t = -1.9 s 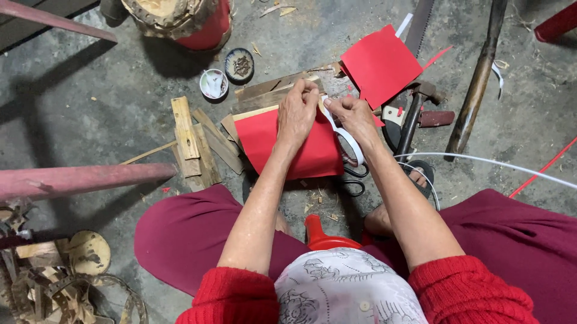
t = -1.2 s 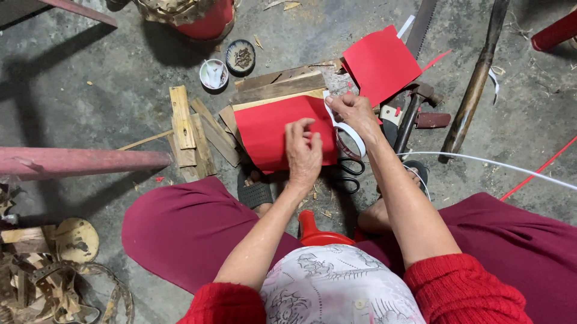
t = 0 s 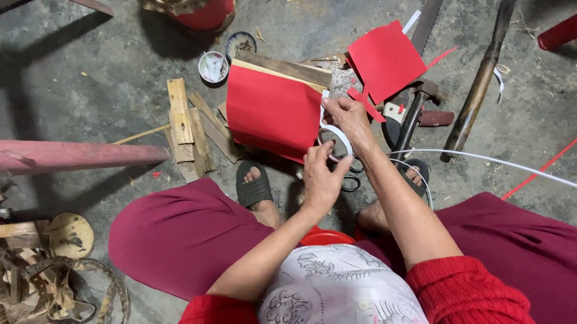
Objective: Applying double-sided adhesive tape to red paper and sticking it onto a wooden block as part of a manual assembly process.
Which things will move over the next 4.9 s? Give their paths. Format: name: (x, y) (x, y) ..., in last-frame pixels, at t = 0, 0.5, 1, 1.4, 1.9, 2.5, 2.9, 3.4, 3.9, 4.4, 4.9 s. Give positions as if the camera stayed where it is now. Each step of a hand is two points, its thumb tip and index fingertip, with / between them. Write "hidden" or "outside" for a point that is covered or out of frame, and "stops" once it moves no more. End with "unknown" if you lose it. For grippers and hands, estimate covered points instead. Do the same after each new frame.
roll of white double-sided tape: (334, 144) (333, 144) (327, 160) (321, 165) (320, 164) (320, 164) (321, 164) (320, 166) (318, 157) stops
large black scissors: (344, 176) (344, 176) (341, 179) (359, 186) (405, 169) (392, 154) (388, 147) (387, 142) (388, 144) (385, 143) (383, 143)
left hand: (353, 161)/(335, 147) (352, 156)/(348, 161) (332, 150)/(335, 150) (321, 148)/(327, 145) (321, 149)/(329, 146) (322, 150)/(329, 146) (322, 151)/(328, 147) (322, 151)/(328, 149) (319, 127)/(310, 131) (310, 132)/(311, 136) (310, 132)/(311, 136)
right hand: (324, 101)/(325, 110) (342, 104)/(332, 114) (342, 174)/(341, 166) (371, 198)/(361, 187) (408, 183)/(399, 174) (394, 167)/(389, 169) (387, 161)/(386, 163) (388, 159)/(385, 158) (385, 162)/(386, 156) (383, 160)/(395, 159) (380, 162)/(390, 160)

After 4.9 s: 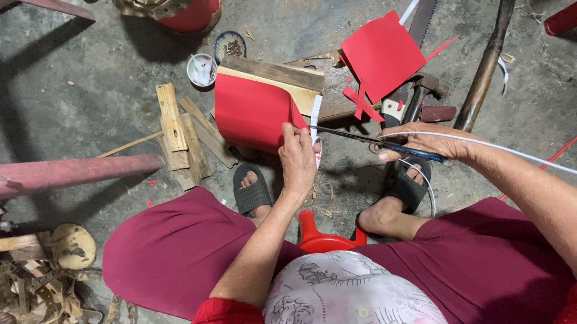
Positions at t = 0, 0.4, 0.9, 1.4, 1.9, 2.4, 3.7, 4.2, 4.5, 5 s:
large black scissors: (380, 142) (382, 141) (382, 141) (383, 144) (382, 145) (381, 147) (381, 146) (381, 147) (382, 146) (399, 155)
left hand: (305, 132)/(306, 136) (305, 131)/(307, 136) (307, 130)/(307, 135) (310, 131)/(298, 121) (311, 132)/(298, 121) (311, 132)/(298, 121) (310, 131)/(296, 119) (311, 132)/(296, 120) (310, 132)/(296, 120) (309, 133)/(304, 129)
right hand: (379, 161)/(390, 159) (386, 159)/(378, 145) (386, 161)/(380, 149) (381, 162)/(376, 152) (382, 155)/(385, 163) (379, 159)/(390, 169) (385, 158)/(379, 156) (384, 150)/(399, 164) (383, 152)/(401, 164) (409, 170)/(408, 174)

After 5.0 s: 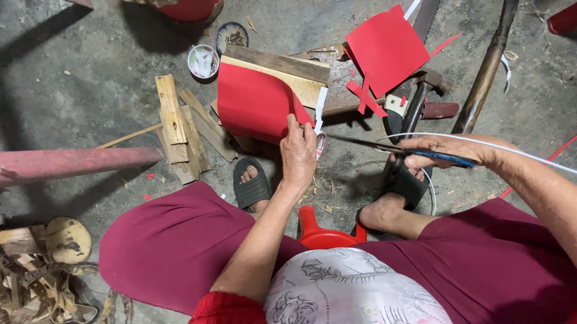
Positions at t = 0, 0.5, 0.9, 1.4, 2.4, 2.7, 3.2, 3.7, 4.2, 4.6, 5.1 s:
red paper wrapped around wooden form: (261, 101) (260, 99) (264, 99) (269, 98) (272, 96) (273, 96) (273, 96) (272, 98) (266, 99) stops
roll of white double-sided tape: (320, 146) (318, 144) (322, 143) (319, 144) (317, 144) (323, 149) (319, 162) (312, 180) (306, 197) stops
large black scissors: (398, 150) (365, 176) stops
left hand: (309, 127)/(304, 123) (310, 124)/(299, 111) (313, 122)/(308, 116) (314, 122)/(312, 123) (315, 131)/(308, 123) (315, 138)/(312, 129) (328, 157)/(325, 145) (326, 127)/(319, 136) (319, 107)/(302, 93) (312, 113)/(311, 95) (314, 112)/(320, 103)
right hand: (409, 165)/(407, 169) (377, 187)/(373, 165) (338, 123)/(331, 114) (336, 115)/(318, 102) (345, 117)/(321, 103) (345, 122)/(321, 103) (349, 121)/(341, 102) (334, 108)/(328, 96) (335, 96)/(336, 86) (322, 111)/(325, 108) (325, 111)/(328, 112)

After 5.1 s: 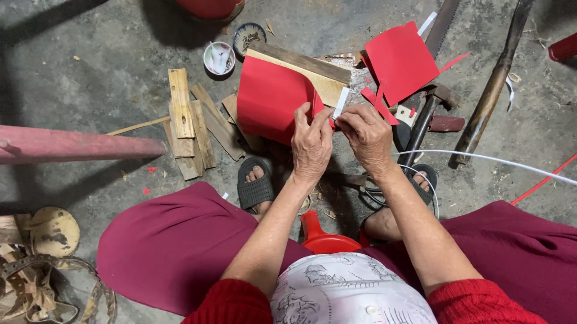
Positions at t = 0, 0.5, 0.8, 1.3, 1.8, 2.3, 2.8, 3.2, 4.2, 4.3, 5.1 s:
left hand: (325, 118)/(332, 110) (326, 116)/(333, 108) (328, 114)/(327, 107) (321, 112)/(321, 97) (321, 117)/(324, 107) (322, 116)/(328, 107) stops
right hand: (336, 117)/(339, 119) (337, 117)/(341, 117) (339, 114)/(344, 114) (355, 105)/(336, 96) (348, 118)/(345, 117) (337, 117)/(338, 119) (341, 109)/(343, 120) (348, 115)/(346, 115) (344, 116)/(342, 119) (348, 112)/(352, 114) (341, 119)/(341, 120)

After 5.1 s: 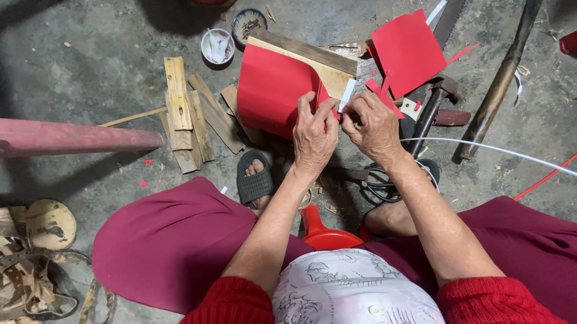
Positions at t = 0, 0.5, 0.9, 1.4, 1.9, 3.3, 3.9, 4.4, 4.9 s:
left hand: (327, 111)/(337, 100) (339, 115)/(339, 109) (343, 113)/(338, 109) (341, 113)/(338, 111) stops

